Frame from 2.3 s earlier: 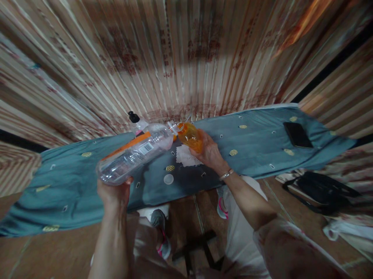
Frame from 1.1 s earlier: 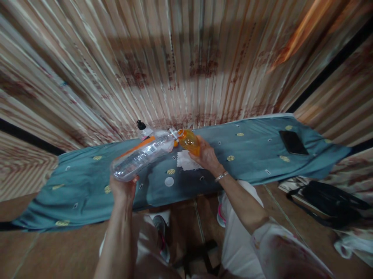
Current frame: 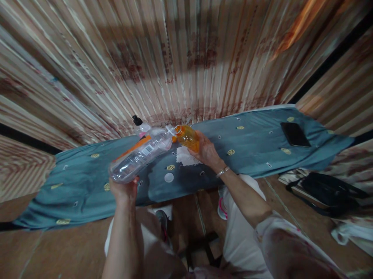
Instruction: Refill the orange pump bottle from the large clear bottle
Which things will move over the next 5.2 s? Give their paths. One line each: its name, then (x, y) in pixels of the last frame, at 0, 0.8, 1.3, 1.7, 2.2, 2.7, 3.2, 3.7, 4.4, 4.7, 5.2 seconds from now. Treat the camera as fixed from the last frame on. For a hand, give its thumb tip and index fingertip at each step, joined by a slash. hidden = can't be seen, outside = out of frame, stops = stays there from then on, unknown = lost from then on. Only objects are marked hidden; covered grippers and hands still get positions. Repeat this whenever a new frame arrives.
left hand: (114, 165)/(119, 159) (108, 165)/(119, 161) (107, 160)/(117, 158) (105, 161)/(116, 155) (105, 160)/(114, 158) (105, 161)/(113, 157) (105, 156)/(114, 155) (104, 158)/(111, 156) (106, 156)/(115, 154) (106, 156)/(113, 155) (106, 159)/(112, 158)

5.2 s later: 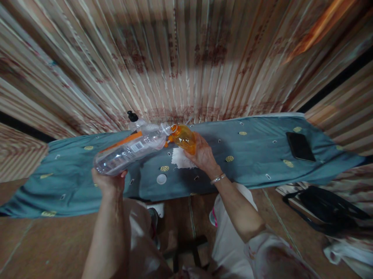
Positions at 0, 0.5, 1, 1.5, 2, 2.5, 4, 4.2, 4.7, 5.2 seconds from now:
left hand: (96, 154)/(103, 153) (97, 154)/(104, 154) (93, 153)/(105, 156) (92, 156)/(103, 154) (91, 154)/(104, 156) (92, 152)/(102, 154) (94, 154)/(103, 152) (96, 155)/(102, 154) (100, 160)/(102, 156) (100, 159)/(103, 153)

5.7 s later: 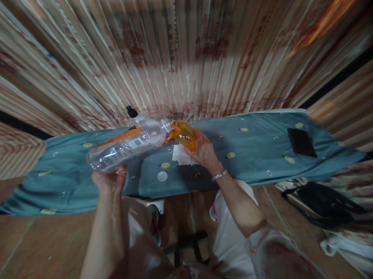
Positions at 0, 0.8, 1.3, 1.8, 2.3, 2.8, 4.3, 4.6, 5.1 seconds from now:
left hand: (101, 154)/(101, 155) (99, 157)/(100, 149) (100, 156)/(100, 153) (101, 156)/(100, 154) (103, 156)/(100, 154) (102, 156)/(100, 150) (101, 157)/(99, 148) (101, 156)/(99, 150) (99, 160)/(99, 147)

